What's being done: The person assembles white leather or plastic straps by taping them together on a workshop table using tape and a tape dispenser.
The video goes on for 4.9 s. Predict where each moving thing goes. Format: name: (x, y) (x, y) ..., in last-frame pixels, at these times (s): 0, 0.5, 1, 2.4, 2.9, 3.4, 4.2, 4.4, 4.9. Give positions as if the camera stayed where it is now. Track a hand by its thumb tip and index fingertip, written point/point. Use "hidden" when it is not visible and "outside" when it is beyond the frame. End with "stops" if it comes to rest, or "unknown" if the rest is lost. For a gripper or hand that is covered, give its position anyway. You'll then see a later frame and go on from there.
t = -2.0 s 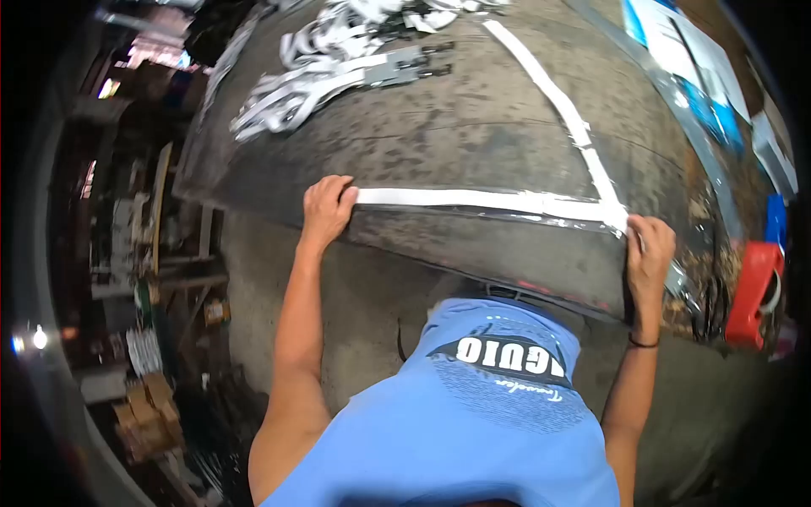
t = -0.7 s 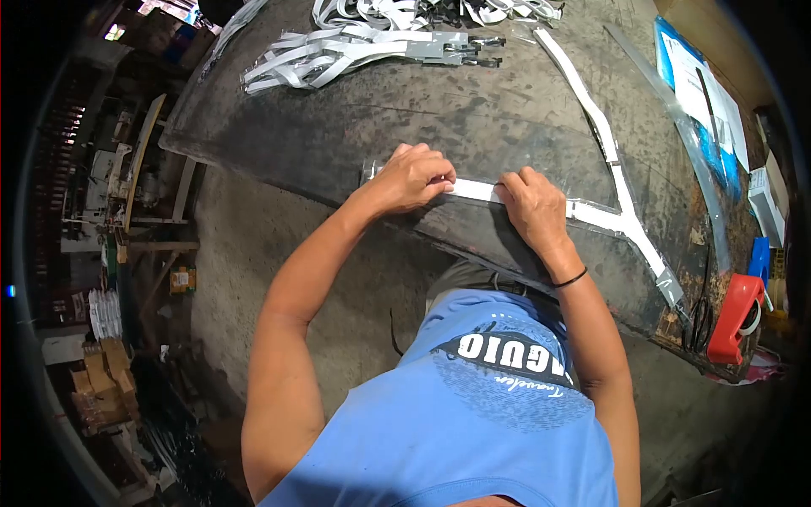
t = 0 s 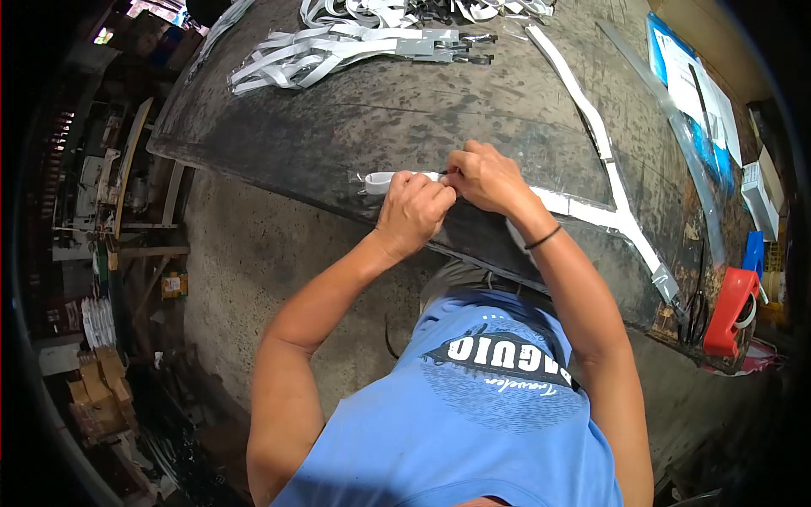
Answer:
left hand: (448, 201)/(448, 199) (440, 213)/(441, 210) (442, 221)/(445, 220) (428, 159)/(419, 173) (330, 125)/(340, 137) (272, 142)/(240, 141) (411, 166)/(388, 138) (407, 164)/(383, 136) (493, 175)/(501, 153)
right hand: (452, 175)/(458, 168) (449, 182)/(455, 176) (449, 181)/(455, 177) (448, 187)/(447, 188) (502, 228)/(507, 221) (634, 276)/(632, 260) (611, 341)/(611, 342) (577, 330)/(577, 330) (604, 347)/(609, 348)

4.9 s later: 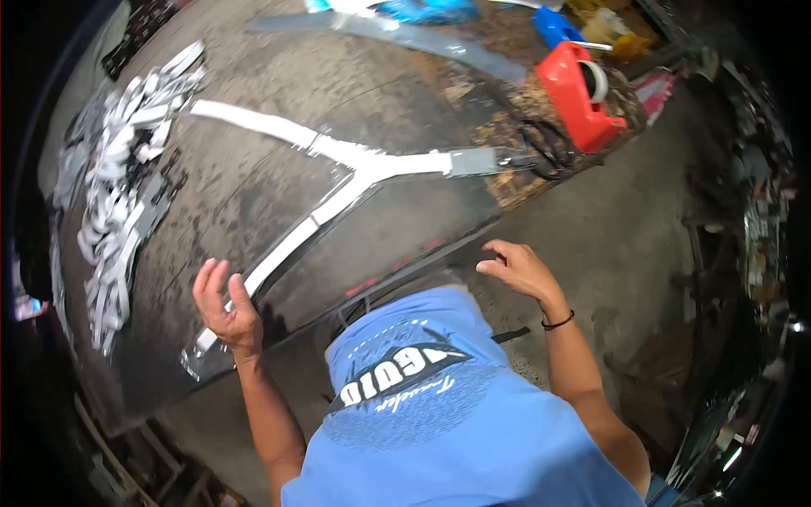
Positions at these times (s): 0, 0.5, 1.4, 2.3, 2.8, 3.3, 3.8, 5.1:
left hand: (232, 279)/(219, 262) (367, 255)/(369, 243) (354, 244)/(354, 235) (351, 246)/(354, 238) (354, 245)/(355, 236) (354, 245)/(355, 238) (353, 245)/(355, 238) (443, 222)/(445, 209)
right hand: (479, 267)/(492, 255) (624, 110)/(619, 119) (461, 264)/(461, 275) (513, 237)/(512, 244) (610, 105)/(608, 112) (621, 120)/(628, 109) (620, 127)/(626, 115) (481, 210)/(481, 142)

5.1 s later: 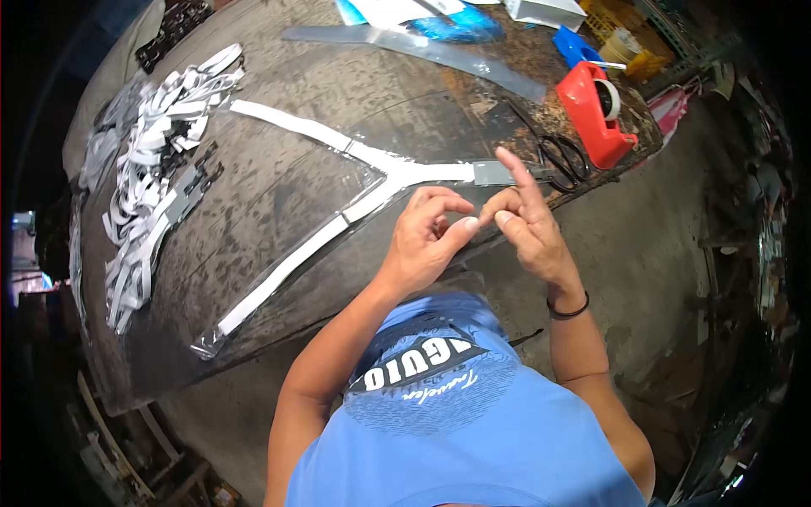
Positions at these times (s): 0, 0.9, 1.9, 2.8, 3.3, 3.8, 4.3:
left hand: (466, 223)/(468, 212) (364, 190)/(354, 174) (376, 183)/(366, 185) (380, 190)/(379, 179) (382, 196)/(382, 180) (393, 202)/(397, 181) (400, 175)/(400, 166)
right hand: (501, 213)/(502, 152) (472, 156)/(476, 134) (448, 166)/(438, 129) (432, 169)/(432, 127) (430, 168)/(423, 128) (437, 189)/(420, 145) (443, 192)/(423, 143)

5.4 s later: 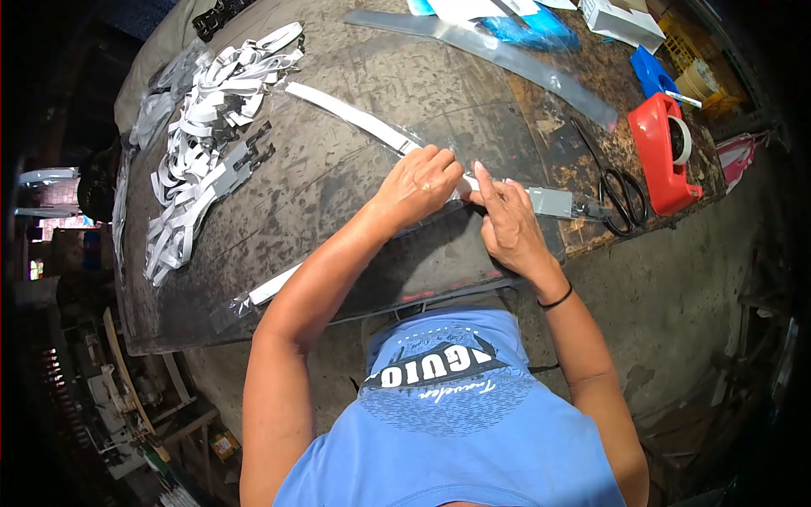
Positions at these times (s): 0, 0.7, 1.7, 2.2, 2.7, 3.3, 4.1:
left hand: (448, 182)/(450, 178) (445, 203)/(462, 188) (442, 206)/(450, 195) (440, 207)/(450, 196) (441, 207)/(451, 193) (460, 218)/(463, 185) (454, 240)/(454, 213)
right hand: (495, 219)/(480, 164) (492, 218)/(478, 165) (474, 183)/(479, 179) (471, 185)/(475, 181) (470, 189)/(473, 182) (541, 172)/(545, 167) (506, 298)/(510, 299)

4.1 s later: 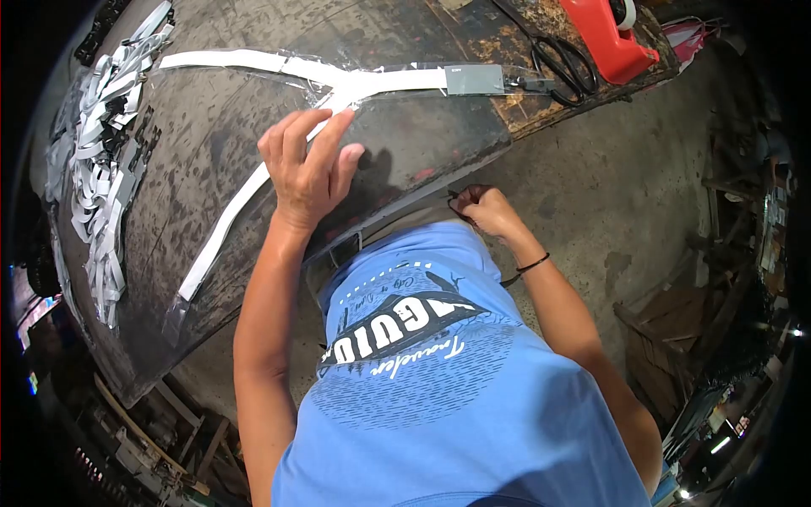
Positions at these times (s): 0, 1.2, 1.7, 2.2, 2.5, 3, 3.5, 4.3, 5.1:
white Y-shaped strap in clear plastic wrap: (350, 85) (333, 92) (331, 94) (337, 92) (338, 90) (348, 83) (346, 85) (361, 91) (322, 113)
left hand: (361, 145)/(351, 113) (333, 120)/(322, 91) (329, 119)/(318, 93) (330, 121)/(321, 94) (329, 122)/(322, 95) (392, 136)/(357, 75) (232, 142)/(208, 112) (172, 72)/(192, 43) (191, 282)/(179, 251)
right hand: (454, 204)/(459, 205) (339, 81)/(358, 71) (341, 84)/(355, 72) (350, 84)/(365, 57) (343, 78)/(366, 49) outside (408, 61)/(406, 50) (355, 98)/(358, 68) (349, 99)/(351, 79)

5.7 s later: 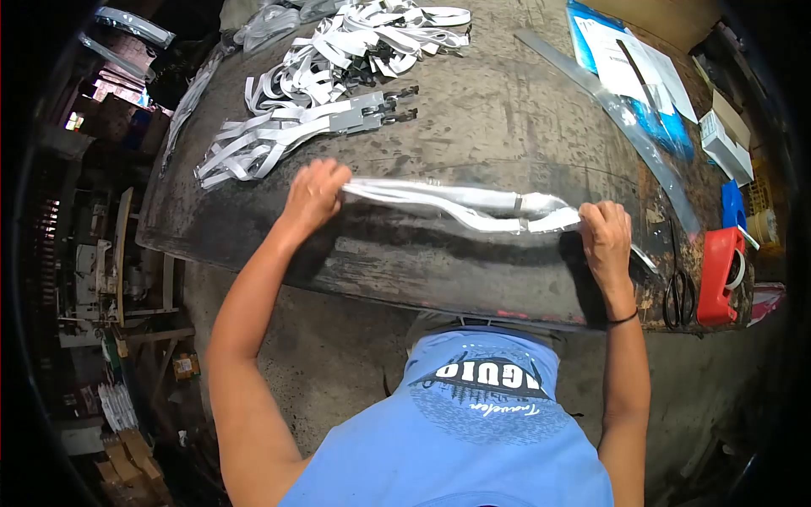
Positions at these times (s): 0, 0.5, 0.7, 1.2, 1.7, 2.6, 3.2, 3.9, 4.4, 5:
white Y-shaped strap in clear plastic wrap: (558, 217) (550, 242) (550, 243) (545, 248) (548, 248) (554, 237) stops
left hand: (334, 194)/(343, 182) (307, 233)/(325, 197) (325, 180)/(322, 159) (516, 250)/(526, 232) (349, 196)/(352, 177) (533, 237)/(546, 224) (549, 289)/(561, 281) (554, 299)/(556, 294) (554, 297)/(557, 293) (594, 307)/(593, 306)
right hand: (581, 222)/(582, 214) (570, 277)/(583, 250) (587, 272)/(604, 245) (614, 280)/(628, 255) (618, 281)/(629, 260) (615, 283)/(633, 263) (736, 302)/(730, 304) (731, 318)/(740, 313) (724, 325)/(744, 316) (614, 318)/(631, 271)

